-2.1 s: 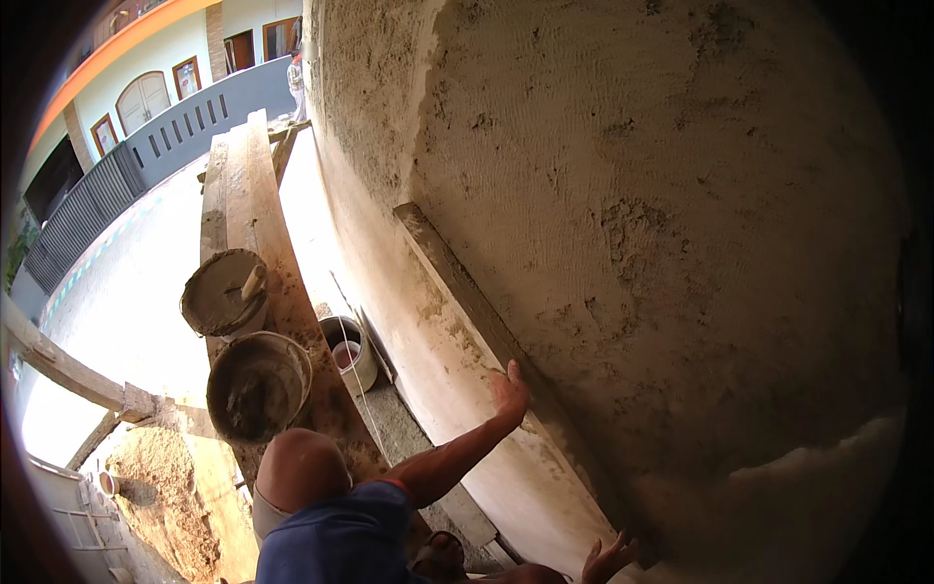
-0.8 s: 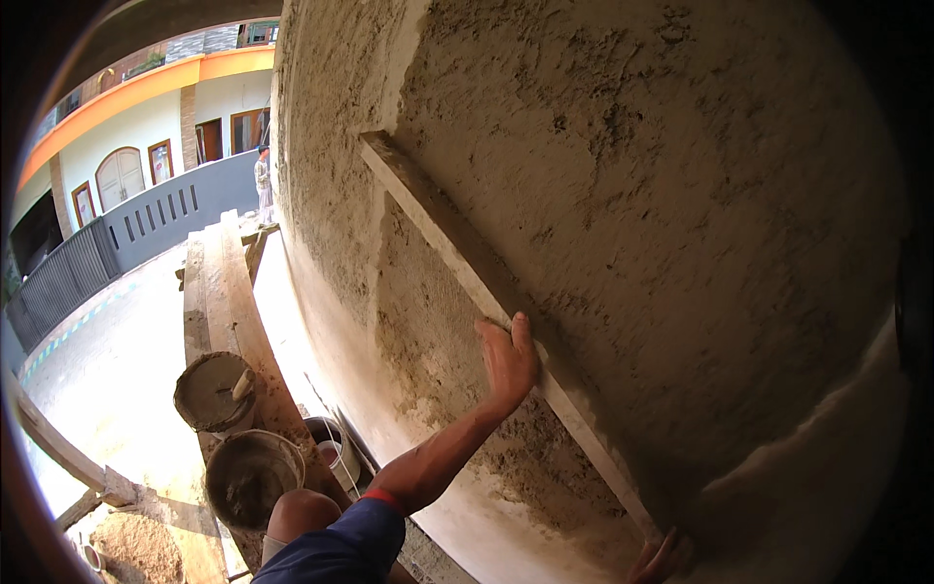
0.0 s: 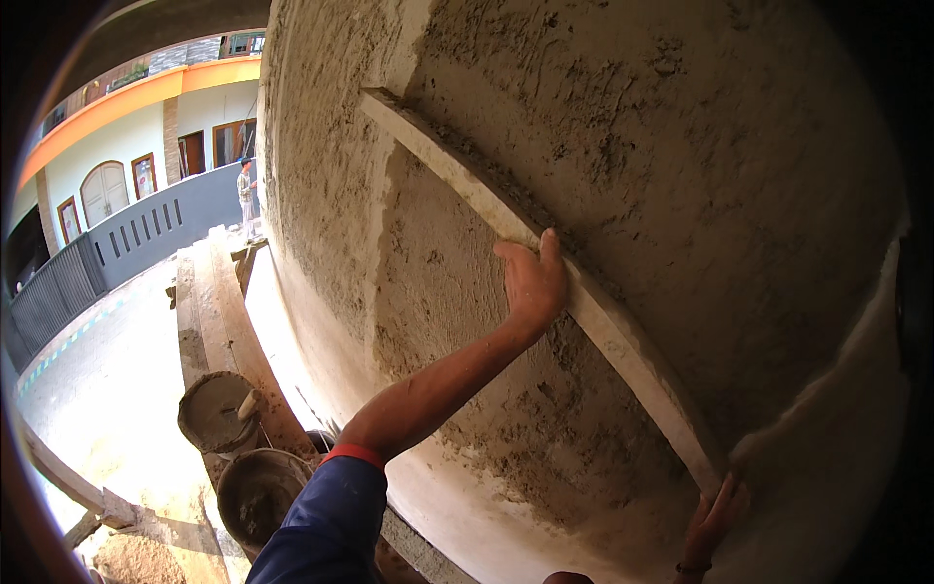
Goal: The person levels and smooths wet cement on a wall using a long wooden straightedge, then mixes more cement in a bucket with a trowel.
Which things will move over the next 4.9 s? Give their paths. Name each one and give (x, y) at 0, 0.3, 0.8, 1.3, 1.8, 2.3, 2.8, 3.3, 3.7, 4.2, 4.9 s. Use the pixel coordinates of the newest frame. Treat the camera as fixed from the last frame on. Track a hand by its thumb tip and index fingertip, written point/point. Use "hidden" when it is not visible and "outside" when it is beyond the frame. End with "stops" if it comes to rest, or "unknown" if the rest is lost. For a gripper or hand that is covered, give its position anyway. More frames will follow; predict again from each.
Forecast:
long wooden straightedge: (562, 277) (580, 218) (630, 115) (627, 204) (762, 163) (555, 305) (486, 416) (473, 482) (480, 486) (489, 363) (583, 150)
left hand: (551, 235)/(517, 244) (539, 150)/(500, 166) (517, 15)/(500, 37) (596, 139)/(559, 150) outside (508, 240)/(482, 245) (466, 391)/(455, 397) (453, 459)/(454, 465) (460, 466)/(461, 472) (471, 333)/(462, 345) (492, 55)/(477, 79)
right hand: (707, 500)/(730, 478) (735, 464)/(763, 439) (779, 332)/(799, 289) (761, 467)/(789, 441) (834, 330)/(851, 292) (692, 498)/(716, 474) (618, 545)/(630, 528) (578, 573)/(588, 557) (581, 577)/(592, 562) (612, 532)/(629, 518) (722, 380)/(753, 337)

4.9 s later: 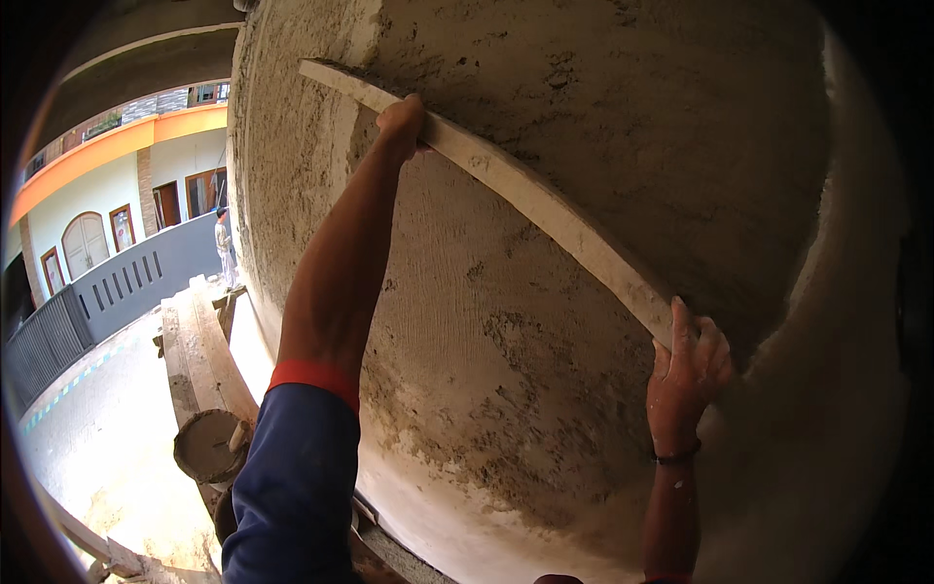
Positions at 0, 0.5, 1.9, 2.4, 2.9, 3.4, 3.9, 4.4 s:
long wooden straightedge: (493, 168) (547, 274) (491, 353) (474, 467) (459, 487) (429, 445) (389, 384) (418, 496)
left hand: (415, 97)/(407, 119) (501, 207)/(479, 228) (451, 306)/(435, 321) (442, 446)/(441, 451) (432, 473)/(437, 480) (414, 443)/(424, 454) (375, 412)/(400, 441) (292, 464)/(326, 480)
right hand: (663, 349)/(679, 301) (700, 463)/(723, 432) (657, 492)/(667, 466) (621, 549)/(625, 529) (715, 527)/(746, 501) (838, 414)/(862, 381) unknown

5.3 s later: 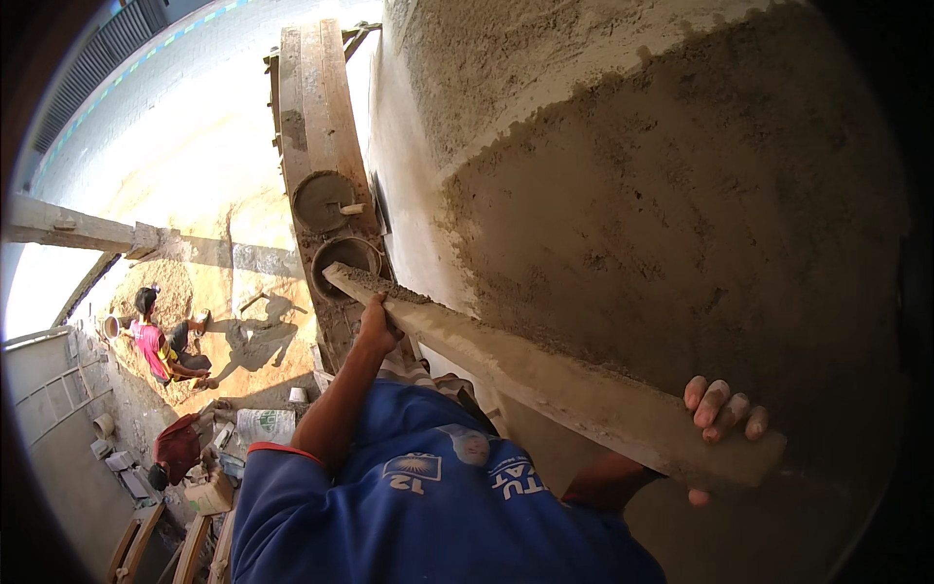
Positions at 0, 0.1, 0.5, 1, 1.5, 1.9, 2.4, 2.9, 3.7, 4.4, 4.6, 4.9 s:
long wooden straightedge: (452, 339) (449, 335) (428, 307) (340, 340) (275, 204) (206, 278) (201, 338) (193, 324) (278, 317) (226, 253) (225, 256) (250, 281)
metal trowel with wooden handle: (341, 210) (341, 210) (341, 210) (341, 210) (341, 210) (341, 210) (341, 210) (341, 210) (342, 207) (382, 210) (432, 234) (418, 269)
left hand: (383, 292)/(397, 297) (384, 291)/(397, 295) (372, 286)/(393, 290) (491, 306)/(356, 289) (358, 221)/(276, 222) (294, 287)/(225, 267) (228, 349)/(173, 311) (189, 387)/(150, 313) (89, 381)/(103, 358) (193, 319)/(172, 245) (220, 291)/(197, 233) (240, 287)/(231, 249)
right hand: (685, 508)/(757, 431) (691, 516)/(769, 434) (722, 485)/(783, 340) (506, 204)/(531, 192) (160, 261)/(269, 88) (422, 230)/(432, 207) (432, 325)/(440, 327) (425, 322)/(421, 311) (357, 211)/(360, 206) (408, 237)/(403, 242) (446, 272)/(445, 275) (424, 340)/(427, 328)

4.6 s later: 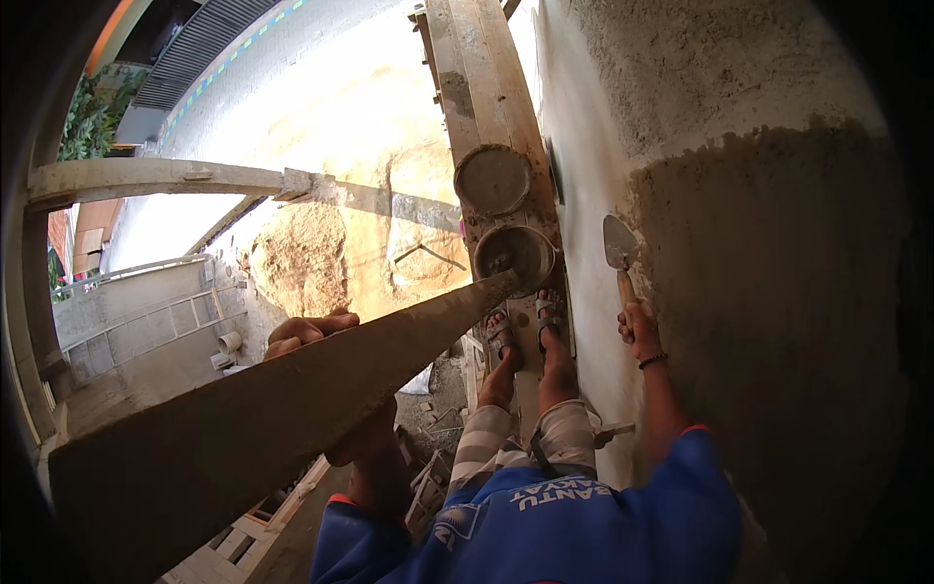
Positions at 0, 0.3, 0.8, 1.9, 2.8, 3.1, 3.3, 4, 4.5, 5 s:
long wooden straightedge: (343, 380) (383, 408) (431, 401) (427, 444) (286, 486) (336, 486) (360, 566) (305, 468) (356, 494) (329, 485)
metal trowel with wooden handle: (622, 258) (605, 324) (461, 507) (524, 308) (506, 326) (495, 257) (478, 247) (602, 307) (463, 381) (517, 318)
left hand: (337, 448)/(298, 332) (367, 423)/(352, 358) (435, 391)/(381, 349) unknown
right hand: (628, 302)/(625, 303) (591, 403)/(597, 385) outside/(574, 539) (531, 336)/(535, 323) (469, 395)/(478, 333) (480, 374)/(478, 336) (501, 374)/(487, 336) (568, 377)/(585, 310) (501, 473)/(503, 428) (523, 358)/(528, 326)

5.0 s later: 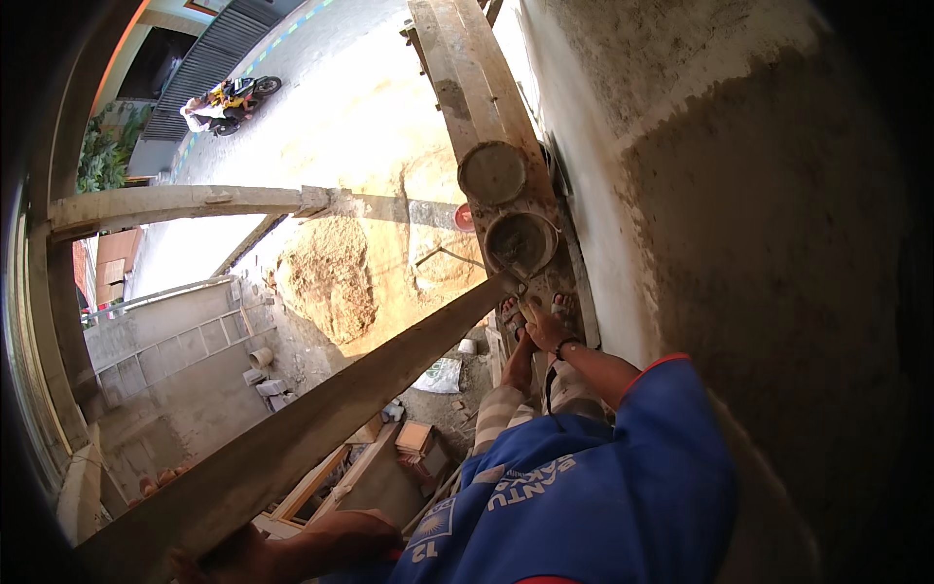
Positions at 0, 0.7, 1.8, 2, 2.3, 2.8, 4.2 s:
long wooden straightedge: (343, 406) (288, 416) outside outside outside outside (704, 23)
metal trowel with wooden handle: (517, 289) (589, 291) (642, 421) (644, 433) (628, 433) (627, 435) (616, 462)
left hand: (165, 541)/(144, 498) (185, 533)/(127, 456) outside outside outside outside (647, 63)/(616, 21)
right hand: (527, 327)/(530, 298) (584, 321)/(589, 302) (631, 431)/(628, 430) (619, 446)/(630, 440) (604, 455)/(616, 443) (598, 457)/(614, 443) (609, 464)/(600, 462)

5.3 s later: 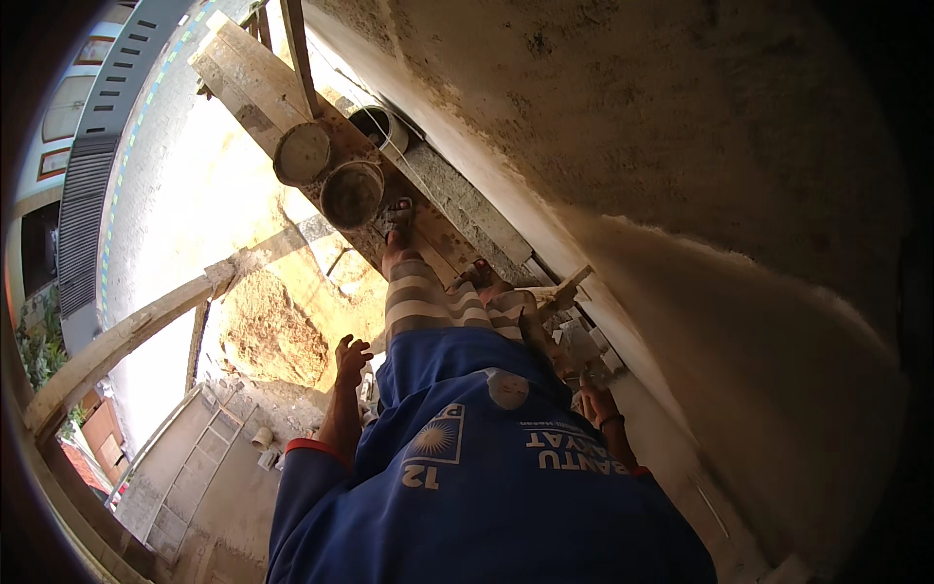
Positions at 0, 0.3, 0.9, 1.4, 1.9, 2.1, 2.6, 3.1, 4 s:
metal trowel with wooden handle: (576, 358) (583, 356) (549, 396) (530, 391) (525, 378) (533, 368) (574, 341) (619, 296) (542, 417)
left hand: (361, 342)/(352, 335) (360, 345)/(350, 339) (335, 255)/(329, 243) (337, 247)/(333, 235) (329, 307)/(326, 293) (355, 288)/(353, 275) (373, 266)/(368, 250) (552, 297)/(554, 275) (379, 282)/(375, 272)
right hand: (583, 382)/(583, 393) (589, 376)/(586, 389) (549, 408)/(542, 419) (526, 404)/(524, 417) (527, 390)/(518, 397) (533, 372)/(525, 379) (565, 367)/(554, 375) (620, 345)/(584, 349) (525, 423)/(522, 426)

